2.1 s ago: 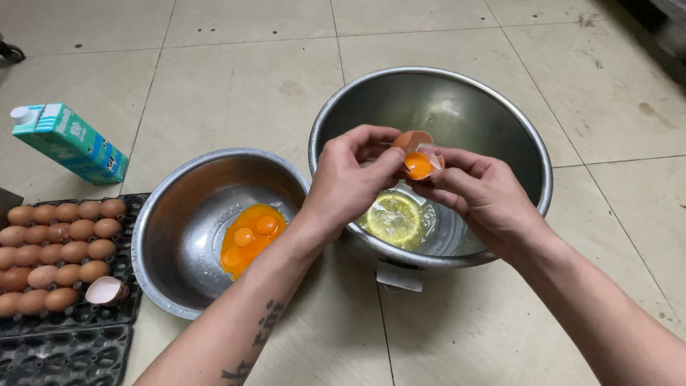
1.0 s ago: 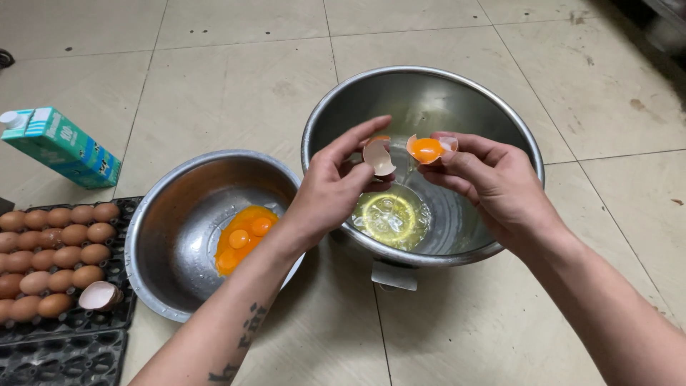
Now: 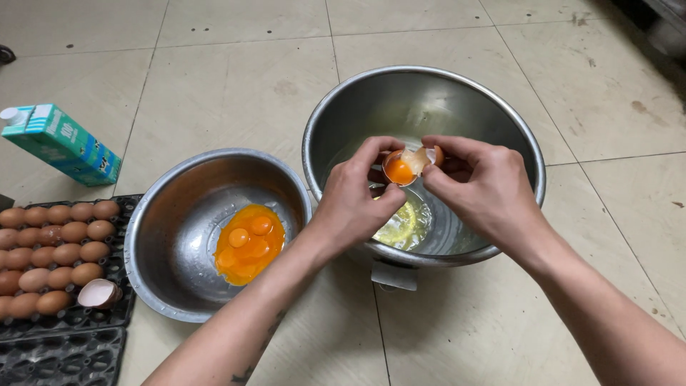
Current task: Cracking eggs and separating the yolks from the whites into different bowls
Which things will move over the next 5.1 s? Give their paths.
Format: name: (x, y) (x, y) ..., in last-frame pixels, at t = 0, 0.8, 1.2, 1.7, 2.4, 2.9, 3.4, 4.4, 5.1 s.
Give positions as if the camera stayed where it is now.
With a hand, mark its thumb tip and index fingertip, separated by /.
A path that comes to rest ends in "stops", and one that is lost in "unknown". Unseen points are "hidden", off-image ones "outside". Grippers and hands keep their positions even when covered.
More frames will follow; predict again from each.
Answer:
brown eggshell half: (400, 168) (392, 161) (398, 168) (393, 147) (381, 162) (398, 166) (399, 167) (381, 155) (380, 159)
brown eggshell half: (428, 157) (420, 165) (421, 162) (424, 160) (432, 157) (431, 156) (428, 147) (399, 198) (404, 195)
left hand: (392, 190)/(402, 144) (381, 179)/(400, 135) (380, 180)/(413, 142) (379, 176)/(413, 140) (368, 180)/(385, 143) (385, 188)/(404, 145) (390, 186)/(402, 141) (372, 175)/(386, 132) (372, 179)/(386, 138)
right hand: (425, 169)/(429, 143) (414, 170)/(414, 151) (414, 167)/(411, 145) (425, 169)/(412, 150) (432, 166)/(427, 145) (426, 169)/(429, 144) (434, 160)/(435, 123) (413, 205)/(396, 151) (420, 207)/(391, 163)

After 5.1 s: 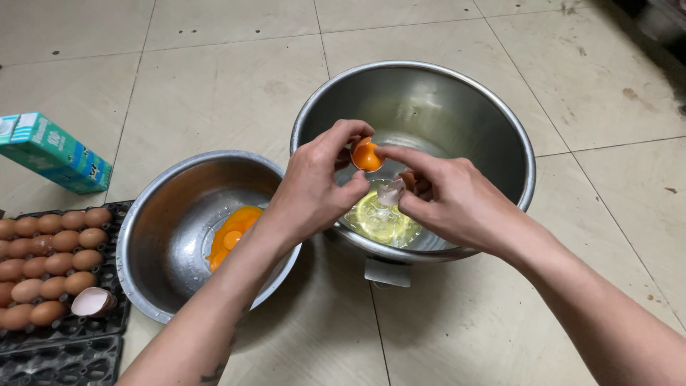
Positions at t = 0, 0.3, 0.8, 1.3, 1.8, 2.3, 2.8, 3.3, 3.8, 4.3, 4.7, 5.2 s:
brown eggshell half: (367, 155) (364, 156) (360, 156) (276, 119) (210, 214) (201, 201) (386, 177) (331, 152) (123, 204) (85, 277) (99, 291) (99, 291)
brown eggshell half: (391, 191) (395, 189) (397, 186) (412, 168) (398, 168) (391, 171) (393, 182) (336, 155) (130, 205) (91, 279) (101, 293) (101, 293)
brown egg: (80, 283) (80, 283) (80, 283) (80, 283) (80, 283) (80, 283) (80, 283) (80, 283) (80, 283) (80, 283) (80, 283) (101, 265)
left hand: (359, 176)/(371, 134) (355, 176)/(368, 132) (351, 176)/(365, 129) (277, 147)/(276, 91) (205, 231)/(211, 202) (208, 215)/(195, 189) (375, 193)/(386, 153) (334, 175)/(325, 127) (134, 220)/(116, 195) (90, 288)/(70, 268) (63, 279)/(51, 268) (91, 256)/(74, 248)
right hand: (408, 203)/(378, 159) (414, 199)/(387, 139) (412, 195)/(394, 134) (420, 174)/(415, 139) (408, 179)/(401, 142) (398, 185)/(394, 152) (386, 201)/(383, 157) (413, 206)/(397, 165) (380, 188)/(368, 138) (200, 209)/(188, 183) (198, 239)/(201, 221) (198, 222)/(204, 211)

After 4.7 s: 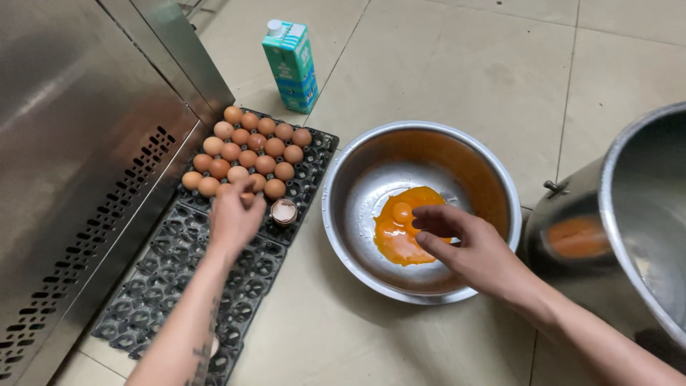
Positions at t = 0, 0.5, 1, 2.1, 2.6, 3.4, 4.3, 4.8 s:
brown egg: (274, 189) (278, 192) (311, 159) outside outside outside outside outside
left hand: (263, 199)/(255, 183) (275, 181)/(264, 167) (320, 161)/(314, 148) outside outside outside outside outside
right hand: (417, 238)/(415, 215) (412, 215)/(411, 202) (509, 186)/(493, 162) outside/(637, 353) outside/(642, 372) outside/(642, 374) outside/(641, 363) outside

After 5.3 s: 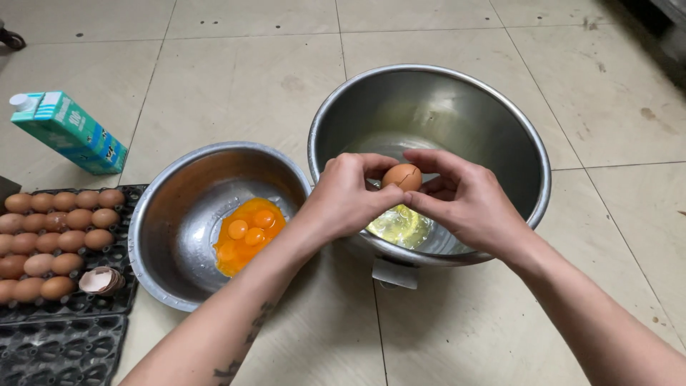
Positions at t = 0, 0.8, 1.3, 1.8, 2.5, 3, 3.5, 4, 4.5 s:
brown egg: (402, 179) (401, 174) (396, 158) (382, 145) (393, 149) (378, 139) (394, 160) (388, 154) (364, 127)
left hand: (397, 194)/(399, 168) (402, 187)/(389, 167) (383, 169)/(380, 155) (372, 155)/(372, 135) (388, 168)/(390, 131) (376, 165)/(389, 116) (389, 179)/(402, 134) (385, 174)/(400, 128) (350, 141)/(375, 117)
right hand: (402, 201)/(406, 153) (402, 189)/(410, 156) (420, 170)/(425, 133) (423, 182)/(431, 141) (409, 189)/(420, 142) (428, 180)/(428, 138) (414, 184)/(423, 140) (412, 194)/(414, 148) (417, 194)/(415, 149)

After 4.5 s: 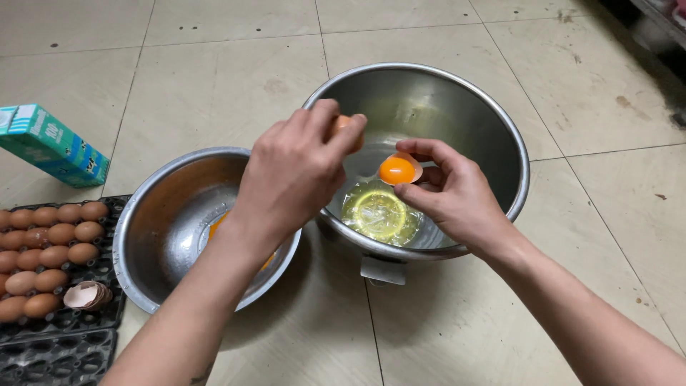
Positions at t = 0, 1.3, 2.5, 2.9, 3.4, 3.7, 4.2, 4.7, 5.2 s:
brown egg: (343, 129) (361, 147) (223, 195) (208, 191) (359, 171) (357, 178) (29, 241) (84, 271) (90, 282)
brown eggshell half: (400, 169) (391, 197) (399, 180) (395, 181) (378, 186) (363, 185) (32, 244) (88, 272) (92, 283)
left hand: (330, 143)/(353, 118) (362, 167)/(365, 124) (224, 212)/(222, 173) (223, 201)/(210, 182) (362, 193)/(355, 146) (351, 203)/(351, 159) (41, 250)/(14, 233) (76, 283)/(67, 277) (60, 263)/(54, 245)
right hand: (400, 193)/(396, 148) (387, 223)/(375, 157) (396, 199)/(398, 162) (394, 202)/(391, 156) (379, 207)/(372, 155) (378, 206)/(364, 152) (279, 237)/(266, 200) (243, 225)/(238, 202) (221, 220)/(220, 202)

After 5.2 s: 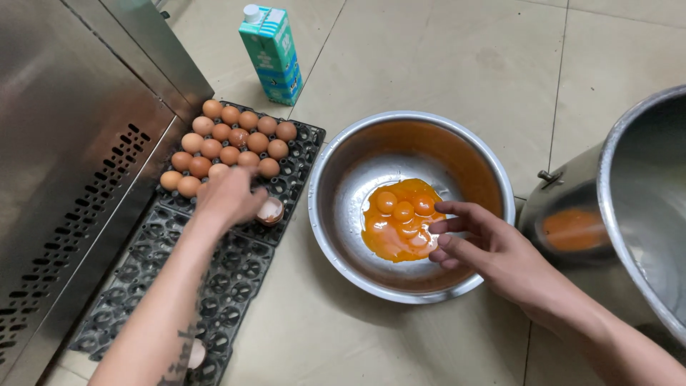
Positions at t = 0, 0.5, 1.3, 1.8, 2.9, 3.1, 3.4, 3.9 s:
brown egg: (268, 167) (271, 168) (568, 247) outside outside outside outside outside
left hand: (259, 195)/(256, 174) (283, 170)/(263, 159) (572, 267)/(578, 220) outside outside outside outside outside
right hand: (448, 238)/(438, 209) (443, 231)/(430, 211) outside/(683, 261) outside/(670, 375) stops

